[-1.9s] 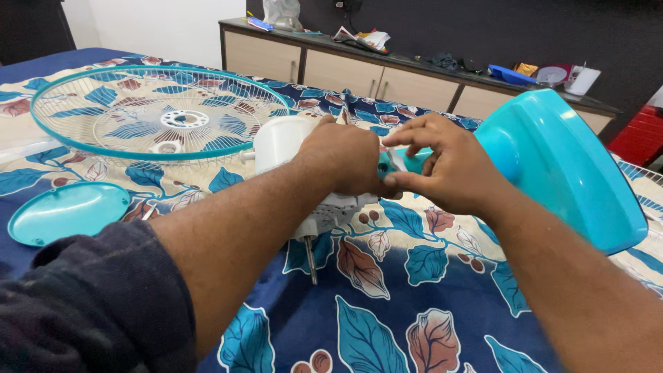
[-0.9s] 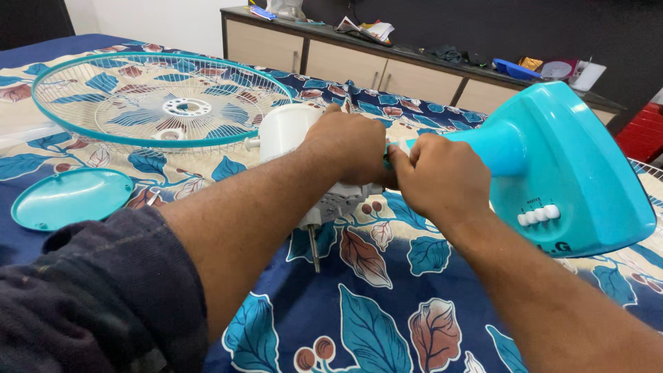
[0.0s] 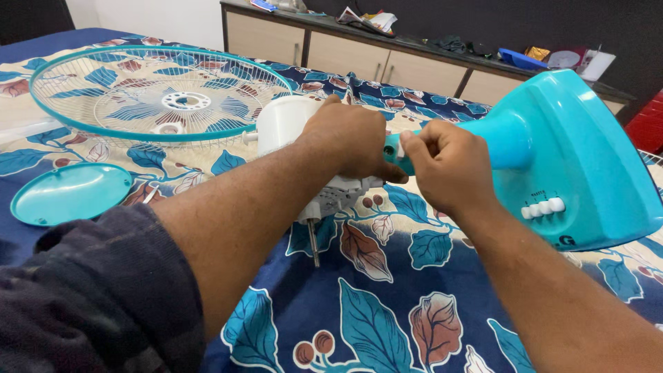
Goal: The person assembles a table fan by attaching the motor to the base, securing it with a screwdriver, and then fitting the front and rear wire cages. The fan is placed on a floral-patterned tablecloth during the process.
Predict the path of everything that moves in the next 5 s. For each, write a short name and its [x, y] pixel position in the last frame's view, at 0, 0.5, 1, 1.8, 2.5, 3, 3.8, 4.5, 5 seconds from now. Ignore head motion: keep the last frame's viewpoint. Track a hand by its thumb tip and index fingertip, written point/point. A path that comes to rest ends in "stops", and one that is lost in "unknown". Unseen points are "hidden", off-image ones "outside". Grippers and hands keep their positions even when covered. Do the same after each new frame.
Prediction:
right hand: [403, 140]/[415, 147] [389, 151]/[414, 173] [393, 144]/[404, 137] [385, 155]/[400, 138] [420, 131]/[433, 157] [392, 143]/[405, 170] [413, 128]/[420, 118] [393, 137]/[406, 129] [399, 154]/[403, 133]

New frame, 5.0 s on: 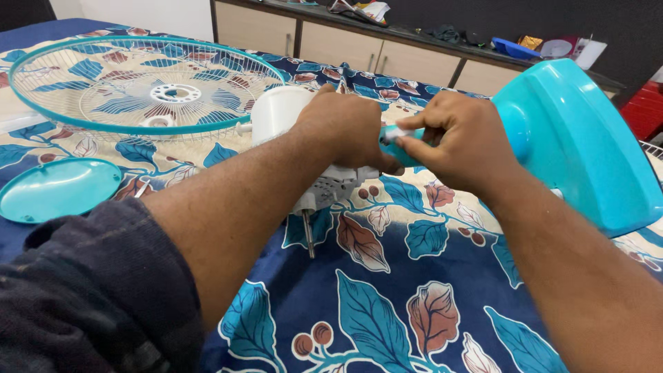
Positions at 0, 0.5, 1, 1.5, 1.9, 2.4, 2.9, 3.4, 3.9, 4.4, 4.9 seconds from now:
teal table fan body with white motor: [492, 135] [491, 134] [485, 134] [456, 145] [448, 151] [443, 146] stops
left hand: [397, 181]/[356, 144] [403, 177]/[358, 146] [404, 176]/[364, 141] [399, 174]/[360, 148] [392, 156]/[418, 115] [405, 79]/[376, 86] [395, 143]/[364, 129] [371, 124]/[383, 129] [386, 128]/[407, 130] [394, 132]/[413, 137] [392, 138]/[413, 134]
right hand: [400, 145]/[404, 124] [395, 152]/[404, 103] [388, 132]/[412, 116] [442, 162]/[463, 156] [416, 190]/[439, 141] [412, 195]/[433, 141] stops

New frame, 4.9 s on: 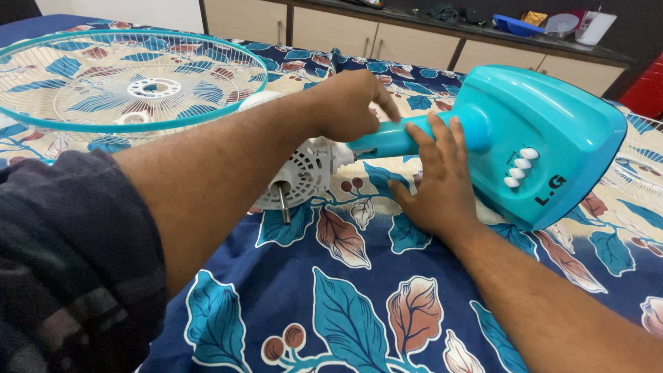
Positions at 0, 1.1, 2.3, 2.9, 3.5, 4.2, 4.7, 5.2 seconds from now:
left hand: [370, 126]/[392, 121] [380, 110]/[394, 92] [363, 129]/[371, 124] [372, 95]/[363, 107] [360, 119]/[340, 109] [364, 120]/[385, 113] [368, 126]/[366, 119] [371, 122]/[336, 109]

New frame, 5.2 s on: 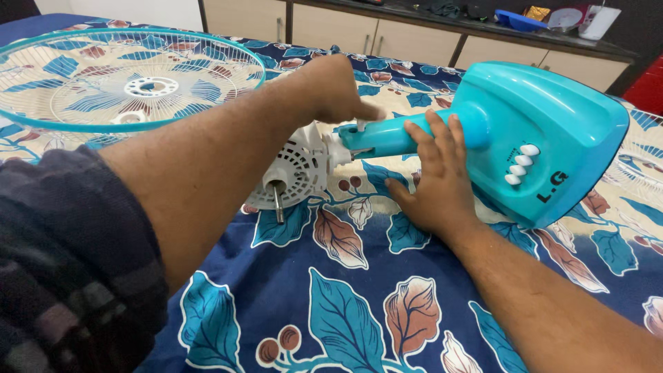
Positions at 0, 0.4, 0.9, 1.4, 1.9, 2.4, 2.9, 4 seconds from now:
teal table fan body with white motor: [421, 133] [420, 132] [435, 134] [425, 135] stops
left hand: [367, 119]/[333, 107] [332, 121]/[373, 140] [296, 103]/[284, 92] stops
right hand: [390, 185]/[408, 126] [389, 186]/[406, 126] [366, 121]/[358, 103] [363, 113]/[350, 106] [359, 128]/[372, 113] [395, 99]/[392, 105] [379, 115]/[372, 113] [391, 89]/[383, 93]

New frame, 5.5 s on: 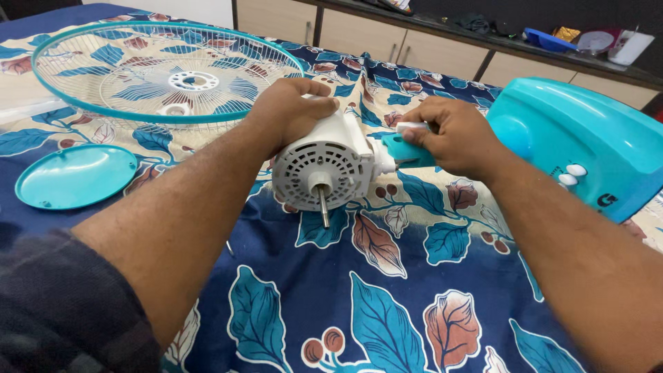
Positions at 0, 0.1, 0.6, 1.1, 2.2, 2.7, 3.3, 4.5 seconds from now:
black round locking nut: hidden hidden hidden hidden outside outside outside [222, 216]
left hand: [334, 106]/[326, 96] [336, 107]/[328, 97] [333, 107]/[326, 97] [333, 106]/[327, 97] [297, 77]/[289, 82] [230, 163]/[231, 162] outside [198, 264]/[183, 224]
right hand: [404, 134]/[400, 124] [402, 136]/[397, 125] [401, 137]/[413, 130] [438, 112]/[447, 106] [443, 182]/[459, 114] [420, 195]/[429, 172] [233, 242]/[235, 219] [178, 282]/[178, 212]

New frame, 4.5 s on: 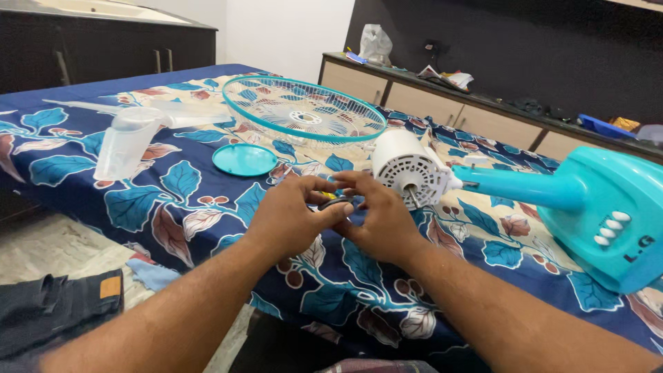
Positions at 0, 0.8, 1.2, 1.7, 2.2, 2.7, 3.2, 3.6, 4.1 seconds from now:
teal table fan body with white motor: [518, 185] [518, 185] [518, 185] [518, 185] [523, 182] [555, 170] [548, 178] stops
black round locking nut: [335, 205] [412, 224] [345, 205] [270, 183] stops
left hand: [348, 210]/[332, 192] [426, 221]/[402, 238] [309, 190]/[294, 181] [394, 199]/[365, 193] [405, 174]/[408, 189] [435, 163]/[441, 166] [440, 167]/[437, 175] [419, 164]/[416, 169] [400, 162]/[399, 165]
right hand: [331, 221]/[336, 181] [411, 245]/[427, 223] [456, 231]/[483, 190] [637, 230]/outside [607, 225]/[650, 204] [642, 212]/outside outside outside outside

